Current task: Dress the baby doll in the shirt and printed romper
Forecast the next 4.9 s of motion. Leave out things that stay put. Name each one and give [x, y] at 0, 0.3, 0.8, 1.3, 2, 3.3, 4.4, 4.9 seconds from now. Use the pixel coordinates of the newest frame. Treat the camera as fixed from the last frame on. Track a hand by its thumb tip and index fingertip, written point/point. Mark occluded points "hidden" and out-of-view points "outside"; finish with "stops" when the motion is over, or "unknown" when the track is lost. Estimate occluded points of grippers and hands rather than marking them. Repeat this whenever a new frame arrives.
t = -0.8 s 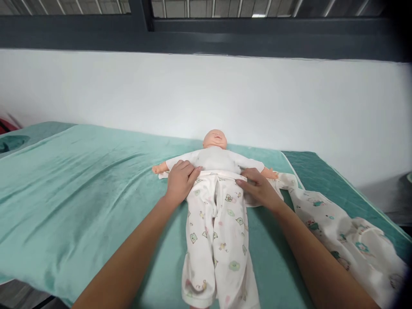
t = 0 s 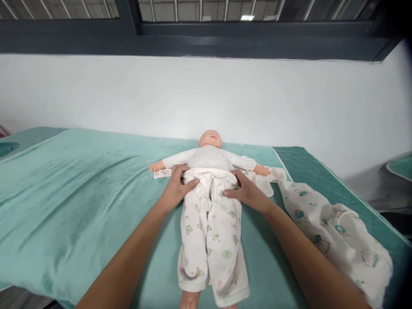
baby doll with white cloth body: [210, 166] [210, 166] [210, 166] [210, 166] [210, 166] [210, 166] [211, 175] [155, 160]
white baby pants with green and pink prints: [211, 230] [211, 233] [210, 220] [210, 226] [211, 231] [209, 256] [156, 249] [156, 249]
left hand: [197, 179]/[191, 173] [197, 180]/[189, 179] [197, 169]/[192, 172] [197, 189]/[193, 191] [200, 214]/[195, 209] [197, 274]/[185, 276] unknown
right hand: [223, 190]/[227, 181] [220, 189]/[236, 190] [221, 175]/[232, 181] [225, 182]/[231, 185] [225, 201]/[232, 199] [227, 289]/[230, 265] [214, 146]/[227, 140] [166, 130]/[177, 130]

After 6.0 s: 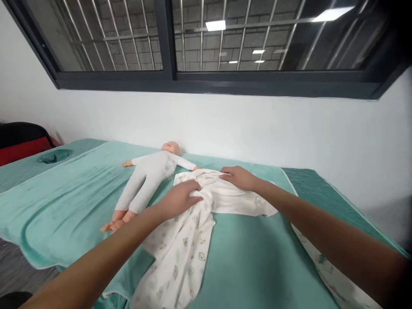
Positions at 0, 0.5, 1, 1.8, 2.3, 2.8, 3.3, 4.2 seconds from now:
white baby pants with green and pink prints: [179, 249] [221, 242] [108, 293] outside outside outside stops
cream baby shirt with faint prints: [229, 194] [253, 213] [119, 282] outside hidden hidden hidden hidden
white baby shirt with teal prints: [323, 243] [323, 243] [323, 243] [323, 243] [323, 243] [323, 243] [285, 224] [251, 226]
white romper pants with teal prints: [358, 257] [358, 257] [358, 257] [358, 257] [358, 257] [358, 257] [300, 250] [259, 244]
left hand: [202, 199]/[201, 195] [225, 168]/[222, 158] [88, 293]/[82, 260] outside unknown
right hand: [221, 177]/[220, 179] [243, 222]/[230, 194] unknown

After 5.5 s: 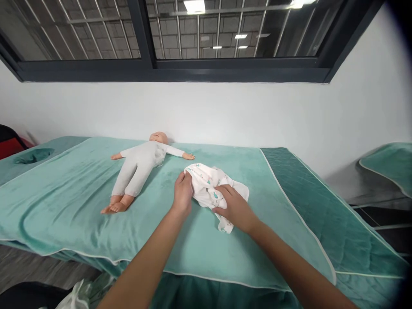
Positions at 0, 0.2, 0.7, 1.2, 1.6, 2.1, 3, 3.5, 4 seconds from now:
white baby shirt with teal prints: [207, 184] [206, 182] [214, 184] [220, 182] [231, 180] [220, 175] [214, 190] [215, 186] [215, 182]
white romper pants with teal prints: [223, 206] [236, 203] [308, 206] [316, 215] stops
left hand: [193, 171]/[196, 173] [186, 162]/[190, 166] [198, 144]/[194, 156] [229, 154]/[238, 147] [203, 160]/[204, 161] [188, 149]/[193, 146] [198, 174]/[198, 169] [205, 170]/[201, 162] [206, 171]/[205, 166]
right hand: [217, 206]/[213, 187] [239, 200]/[234, 187] [315, 205]/[316, 192] [221, 158]/[223, 138] [252, 148]/[246, 149] [248, 148]/[238, 146] [229, 174]/[224, 167] [228, 172]/[232, 164] [231, 175]/[225, 169]

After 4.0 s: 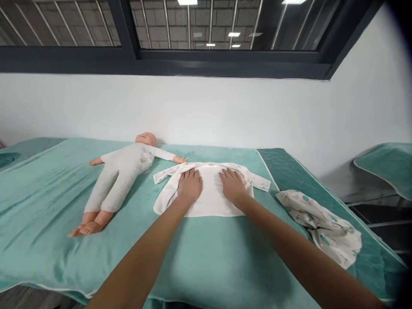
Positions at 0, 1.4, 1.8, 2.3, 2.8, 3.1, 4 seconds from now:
left hand: [200, 178]/[198, 171] [197, 193]/[202, 187] [199, 193]/[203, 189] [244, 200]/[245, 201] [271, 220]/[279, 207] [261, 222]/[268, 218] [154, 173]/[160, 172]
right hand: [228, 181]/[221, 174] [267, 171]/[268, 167] [255, 177]/[252, 172] [232, 176]/[236, 176] [246, 166]/[245, 166] [244, 175]/[241, 169] [186, 170]/[182, 169]

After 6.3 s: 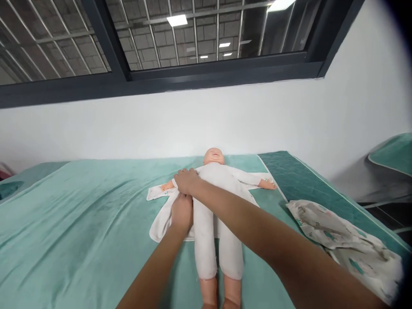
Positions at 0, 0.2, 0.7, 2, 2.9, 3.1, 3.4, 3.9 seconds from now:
baby doll with white cloth body: [216, 192] [216, 190] [222, 193] hidden [209, 197] [210, 197] [210, 197] [205, 195]
white baby shirt with teal prints: [209, 210] [197, 210] [200, 213] [200, 209] [208, 207] [207, 208] [210, 205] [214, 198]
left hand: [193, 199]/[196, 194] [191, 200]/[194, 194] [174, 190]/[177, 186] [179, 184]/[180, 193] [204, 170]/[201, 175] [216, 170]/[218, 171] [200, 177]/[201, 178] [243, 181]/[247, 175]
right hand: [180, 185]/[177, 180] [182, 183]/[179, 180] [175, 196]/[182, 188] unknown

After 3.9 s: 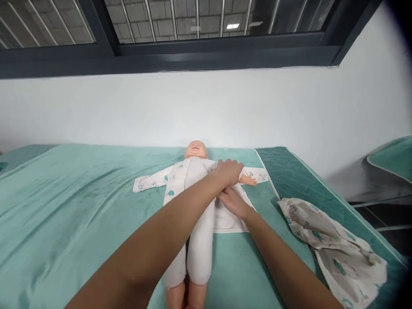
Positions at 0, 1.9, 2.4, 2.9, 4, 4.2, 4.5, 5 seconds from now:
baby doll with white cloth body: [194, 189] [190, 189] [189, 189] [193, 191] [188, 209] stops
white baby shirt with teal prints: [203, 193] [217, 189] [212, 191] [205, 187] [194, 190] [198, 189] [199, 191] [194, 194]
left hand: [235, 176]/[239, 170] [225, 173]/[228, 173] [233, 181]/[231, 181] [215, 171]/[213, 171] [160, 237]/[166, 224] [173, 226]/[178, 216] [173, 221]/[176, 222] [166, 229]/[168, 229]
right hand: [212, 187]/[207, 176] [271, 161]/[251, 167] [269, 161]/[247, 159] [227, 194]/[221, 173] [228, 207]/[227, 200] [223, 217]/[228, 204] [229, 215]/[230, 204] [226, 215]/[219, 207]

